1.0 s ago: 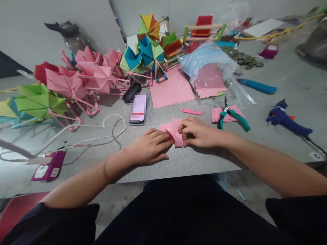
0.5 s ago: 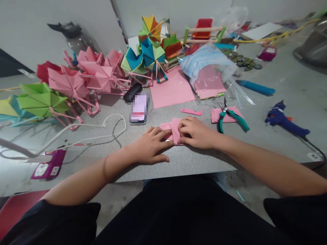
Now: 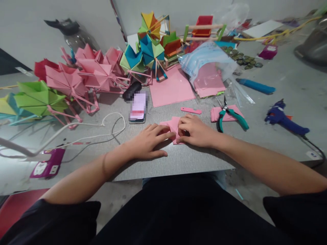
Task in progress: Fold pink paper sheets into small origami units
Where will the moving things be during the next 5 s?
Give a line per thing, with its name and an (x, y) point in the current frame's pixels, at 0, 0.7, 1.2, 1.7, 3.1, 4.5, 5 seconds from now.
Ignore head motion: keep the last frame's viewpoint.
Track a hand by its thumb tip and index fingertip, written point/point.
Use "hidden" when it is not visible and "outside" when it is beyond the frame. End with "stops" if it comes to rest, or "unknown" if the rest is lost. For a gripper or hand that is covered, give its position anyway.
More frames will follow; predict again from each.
small folded pink paper: (173, 129) (175, 129) (174, 129) (174, 129) (170, 130) (178, 144) (179, 140)
left hand: (170, 157)/(175, 137) (170, 157)/(175, 132) (172, 156)/(175, 129) (171, 151)/(172, 124) (167, 138)/(166, 131) (179, 139)/(180, 138) (177, 133)/(178, 136)
right hand: (174, 142)/(183, 138) (178, 144)/(184, 140) (177, 144)/(178, 140) (178, 144)/(179, 141) (179, 134)/(176, 135) (183, 128)/(183, 133) (177, 136)/(182, 136)

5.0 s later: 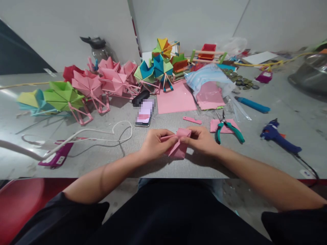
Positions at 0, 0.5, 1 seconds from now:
right hand: (178, 140)/(182, 141) (184, 128)/(188, 138) (180, 132)/(188, 139)

